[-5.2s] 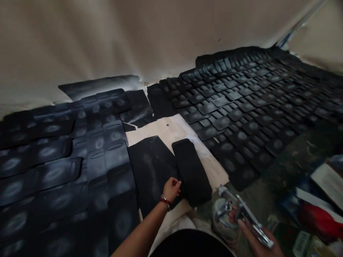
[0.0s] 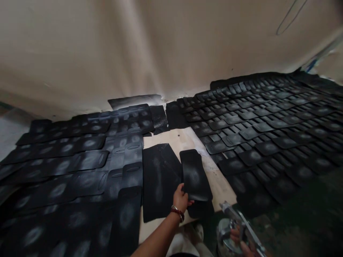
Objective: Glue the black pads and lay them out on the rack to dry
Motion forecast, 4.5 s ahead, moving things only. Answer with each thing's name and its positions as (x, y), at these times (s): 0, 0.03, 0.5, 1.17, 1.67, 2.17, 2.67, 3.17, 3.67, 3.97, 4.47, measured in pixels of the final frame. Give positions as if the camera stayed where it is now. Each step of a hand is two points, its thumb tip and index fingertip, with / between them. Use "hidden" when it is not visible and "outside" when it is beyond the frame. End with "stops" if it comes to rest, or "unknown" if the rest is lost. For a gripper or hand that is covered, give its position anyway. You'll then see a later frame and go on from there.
metal glue spray gun: hidden hidden (222, 201) (227, 230) (235, 248) (238, 252) (239, 254) (234, 245) (228, 236) (236, 250) outside
black pad: (195, 176) (195, 175) (150, 139) (146, 136) stops
black pad: hidden hidden (195, 178) (195, 178) (196, 179) (197, 180) (197, 181) (161, 163) (147, 155) stops
left hand: (187, 193)/(183, 185) (186, 192)/(182, 183) (146, 151)/(144, 147) (183, 192)/(181, 194) (193, 205)/(189, 207) (193, 210)/(192, 212) (194, 209)/(191, 209) (153, 177)/(151, 172) (142, 171)/(141, 171) (191, 200)/(187, 204) (193, 203)/(190, 203)

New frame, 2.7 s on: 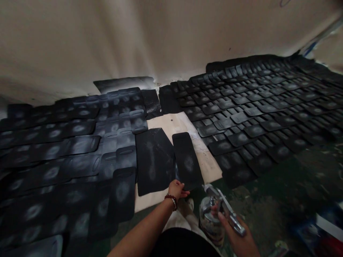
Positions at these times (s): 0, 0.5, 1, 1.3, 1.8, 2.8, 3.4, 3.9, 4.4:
metal glue spray gun: (217, 211) (213, 205) (210, 199) (215, 208) (224, 215) (223, 206) (216, 208) (219, 212) (216, 206)
black pad: (187, 160) (155, 146) (140, 139) stops
black pad: hidden (184, 155) (184, 155) (185, 156) (186, 156) (185, 158) (145, 167) (142, 166) (142, 166)
left hand: (183, 183)/(181, 183) (146, 158)/(144, 154) (134, 153)/(133, 153) (181, 176)/(177, 179) (182, 178)/(180, 179) (176, 177)/(175, 170) (136, 187)/(133, 181) (166, 175)/(165, 177) (180, 173)/(178, 172)

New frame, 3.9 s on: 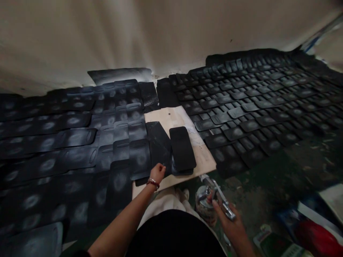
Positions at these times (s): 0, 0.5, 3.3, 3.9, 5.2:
metal glue spray gun: (211, 200) (209, 194) (200, 181) (205, 188) hidden
black pad: (182, 148) (182, 147) (145, 90) stops
black pad: hidden hidden (181, 147) (181, 146) (163, 127)
left hand: (163, 167)/(162, 169) (176, 166)/(174, 165) (169, 156)/(168, 157) (176, 164)/(175, 167) (153, 139)/(153, 134)
right hand: (213, 201)/(211, 196) (211, 194)/(210, 189) (202, 184)/(201, 184) (206, 188)/(206, 184) unknown

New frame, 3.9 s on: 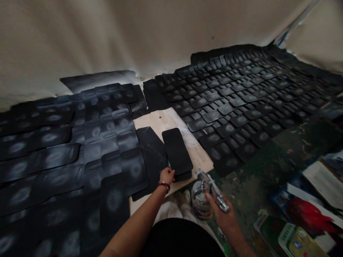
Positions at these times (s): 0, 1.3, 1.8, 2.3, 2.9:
metal glue spray gun: (206, 195) hidden hidden (202, 188) (206, 199)
black pad: (177, 151) (155, 134) (131, 105) (134, 108) (134, 108)
left hand: (173, 171)/(172, 173) (146, 147)/(145, 142) (130, 114)/(127, 113) (163, 159)/(161, 161) (172, 169)/(170, 171)

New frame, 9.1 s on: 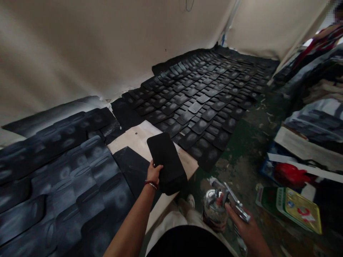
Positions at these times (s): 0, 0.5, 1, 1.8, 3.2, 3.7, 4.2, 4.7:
metal glue spray gun: (221, 204) (212, 202) (203, 200) (199, 196) hidden hidden (200, 176) (210, 192)
stack of black pads: (167, 163) (176, 151) (176, 151) (178, 153) stops
black pad: hidden hidden hidden (176, 147) (125, 136) (102, 130) (107, 131) (107, 131)
left hand: (162, 165)/(158, 157) (171, 151)/(170, 146) (173, 162)/(171, 160) (171, 165)/(171, 162) (124, 152)/(120, 149) (101, 141)/(99, 141) (158, 158)/(159, 162) (172, 163)/(169, 163)

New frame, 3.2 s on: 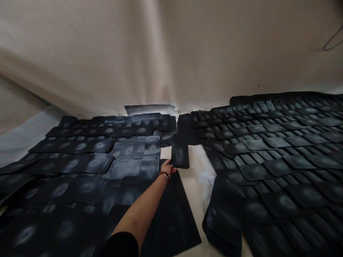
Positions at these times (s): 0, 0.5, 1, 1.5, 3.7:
black pad: (180, 151) (166, 134) (168, 136) stops
black pad: (225, 211) (225, 211) (225, 211) (227, 206) (168, 158)
left hand: (172, 165)/(170, 160) (161, 142)/(159, 141) (200, 199)/(199, 206) (213, 220)/(209, 216) (179, 187)/(179, 187)

